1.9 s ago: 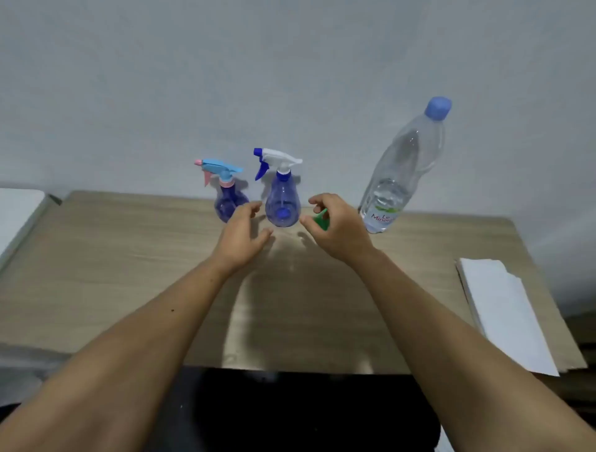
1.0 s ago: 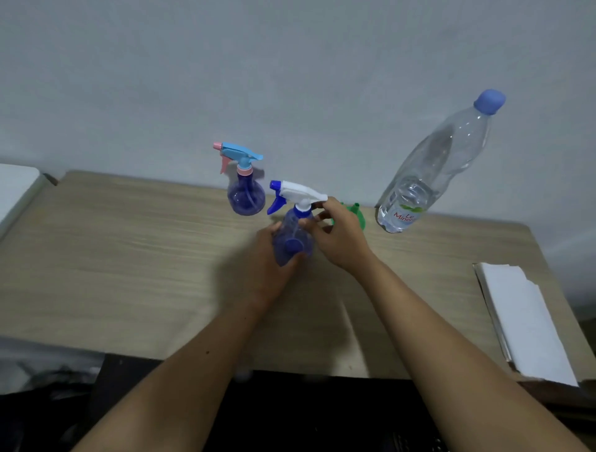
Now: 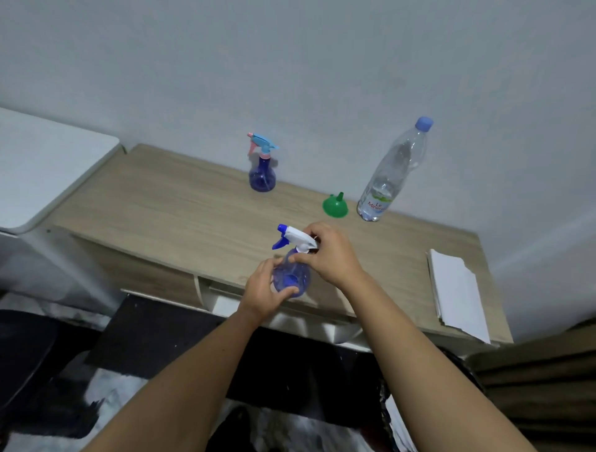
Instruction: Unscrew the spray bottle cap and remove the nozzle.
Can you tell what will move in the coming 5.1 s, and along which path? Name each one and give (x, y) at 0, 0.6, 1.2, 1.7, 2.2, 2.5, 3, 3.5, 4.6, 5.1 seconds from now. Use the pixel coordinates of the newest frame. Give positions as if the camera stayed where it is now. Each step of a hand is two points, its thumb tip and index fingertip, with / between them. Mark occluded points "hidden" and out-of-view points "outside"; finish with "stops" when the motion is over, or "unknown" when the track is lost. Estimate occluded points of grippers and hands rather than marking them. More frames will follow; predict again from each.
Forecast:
white and blue spray nozzle: (298, 238) (300, 243) (299, 243) (301, 243) (300, 243) (300, 238) (299, 239) (300, 241) (384, 223) (332, 255)
right hand: (290, 258)/(302, 244) (300, 257)/(303, 244) (297, 259)/(306, 246) (299, 259)/(304, 246) (292, 261)/(305, 241) (295, 261)/(312, 249) (300, 260)/(313, 250) (302, 260)/(311, 246) (375, 239)/(386, 231) (329, 266)/(335, 258)

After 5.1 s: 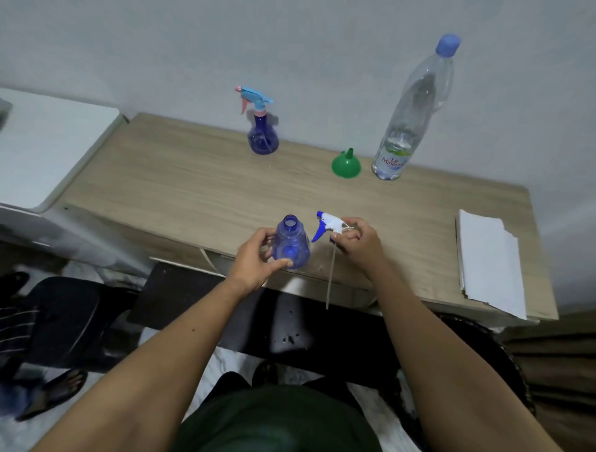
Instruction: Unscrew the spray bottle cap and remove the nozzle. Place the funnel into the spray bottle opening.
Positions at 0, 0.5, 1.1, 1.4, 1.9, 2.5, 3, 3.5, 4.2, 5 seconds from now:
green funnel: (346, 165) (346, 165) (346, 165) (346, 165) (346, 165) (343, 167) (341, 176) (338, 194) (312, 212) (292, 207)
right hand: (331, 235)/(340, 225) (329, 238)/(345, 228) (336, 247)/(349, 236) (337, 236)/(350, 226) (335, 180)/(356, 168) (333, 171)/(357, 159) (333, 184)/(353, 168) (325, 207)/(347, 184) (288, 236)/(301, 194) (265, 233)/(284, 187)

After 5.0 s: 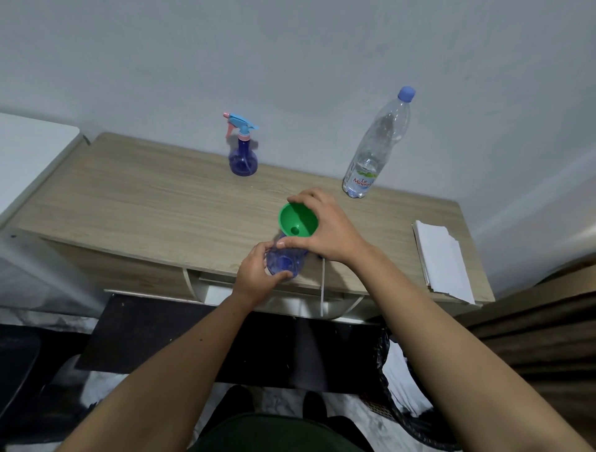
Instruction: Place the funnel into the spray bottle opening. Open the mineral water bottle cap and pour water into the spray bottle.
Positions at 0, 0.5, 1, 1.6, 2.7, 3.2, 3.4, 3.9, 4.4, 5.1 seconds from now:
clear mineral water bottle: (377, 147) (377, 147) (377, 147) (377, 147) (384, 150) (405, 201) (406, 219) (404, 234) (395, 230) (394, 231)
light blue bottle cap: (406, 94) (406, 94) (406, 94) (406, 94) (409, 105) (441, 153) (444, 172) (445, 187) (456, 183) (455, 182)
left hand: (292, 274)/(276, 245) (293, 274)/(267, 244) (313, 293)/(299, 285) (377, 240)/(360, 222) (395, 167)/(371, 150) (420, 218)/(386, 198) (418, 238)/(387, 212) (406, 253)/(385, 220) (404, 251)/(387, 218) (401, 251)/(385, 218)
right hand: (279, 244)/(289, 202) (284, 243)/(295, 201) (333, 241)/(343, 207) (402, 205)/(410, 182) (392, 144)/(407, 120) (418, 195)/(435, 169) (418, 215)/(438, 187) (428, 202)/(448, 180) (442, 186)/(437, 170) (437, 185)/(438, 176)

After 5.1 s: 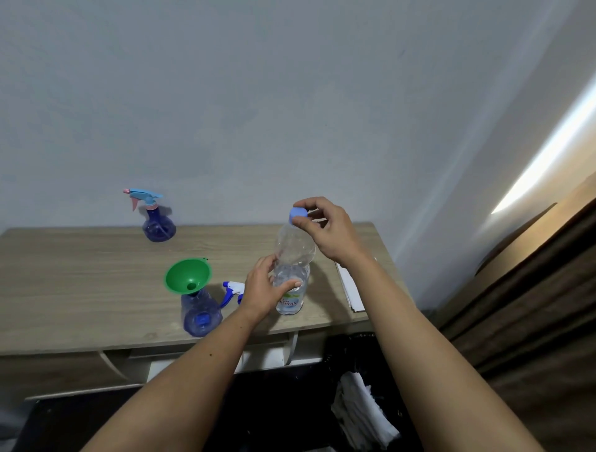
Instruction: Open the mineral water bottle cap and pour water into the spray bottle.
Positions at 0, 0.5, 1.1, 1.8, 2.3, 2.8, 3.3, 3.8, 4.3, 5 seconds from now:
clear mineral water bottle: (294, 264) (294, 263) (292, 265) (293, 262) (295, 260) (294, 261) (291, 262) (285, 274) (269, 279) (270, 322)
light blue bottle cap: (298, 215) (300, 216) (334, 249) (327, 311) (328, 309) hidden hidden hidden hidden hidden
left hand: (299, 282)/(282, 254) (299, 282)/(283, 254) (299, 287)/(279, 259) (296, 287)/(278, 256) (300, 285)/(282, 254) (254, 311)/(242, 293) (199, 333)/(169, 310) (207, 318)/(189, 295) stops
right hand: (295, 219)/(296, 211) (301, 219)/(297, 207) (332, 258)/(331, 243) (326, 319)/(328, 306) (324, 315)/(329, 303) (287, 287)/(312, 261) (276, 272)/(304, 257) (273, 281)/(294, 261) (263, 274)/(290, 245) (246, 300)/(252, 271)

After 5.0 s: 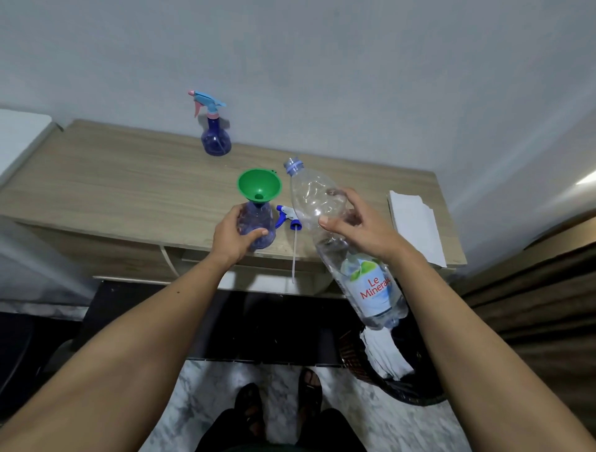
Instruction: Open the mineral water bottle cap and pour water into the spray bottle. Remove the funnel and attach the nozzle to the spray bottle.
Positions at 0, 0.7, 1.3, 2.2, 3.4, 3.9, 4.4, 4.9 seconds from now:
green funnel: (259, 185) (259, 185) (259, 185) (259, 185) (259, 185) (259, 185) (259, 185) (268, 174)
clear mineral water bottle: (343, 244) (351, 250) (352, 248) (335, 238) (360, 177) (362, 170) stops
right hand: (321, 219)/(326, 193) (318, 224)/(322, 198) (315, 226)/(320, 201) (322, 239)/(331, 195) (345, 182)/(383, 160) (342, 201)/(378, 188) (280, 208)/(280, 193) (282, 190)/(281, 183)

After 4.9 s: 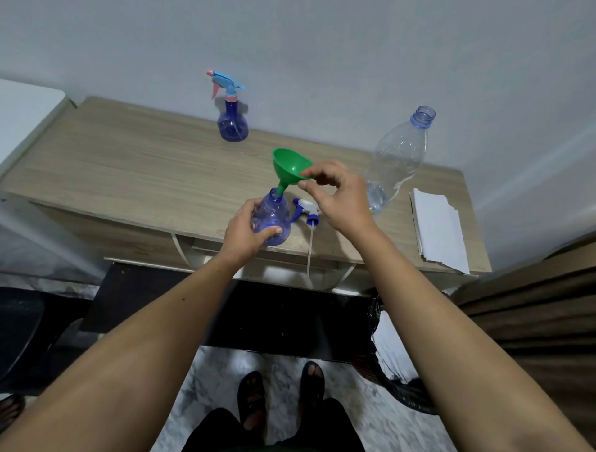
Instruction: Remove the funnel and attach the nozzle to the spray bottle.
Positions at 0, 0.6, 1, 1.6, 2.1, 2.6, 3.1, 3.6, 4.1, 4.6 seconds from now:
white and blue spray nozzle: (309, 208) (309, 208) (309, 208) (309, 208) (306, 211) (311, 191) (322, 128) (305, 93) (280, 176) (274, 183)
green funnel: (291, 167) (308, 179) (310, 176) (312, 182) (307, 181) stops
right hand: (303, 184)/(303, 177) (319, 188)/(319, 183) (313, 194)/(314, 190) (311, 203)/(316, 196) (306, 214)/(325, 212) (308, 202)/(327, 196) (315, 152)/(332, 139) (299, 123)/(318, 105) (278, 194)/(288, 177) (272, 200)/(284, 185)

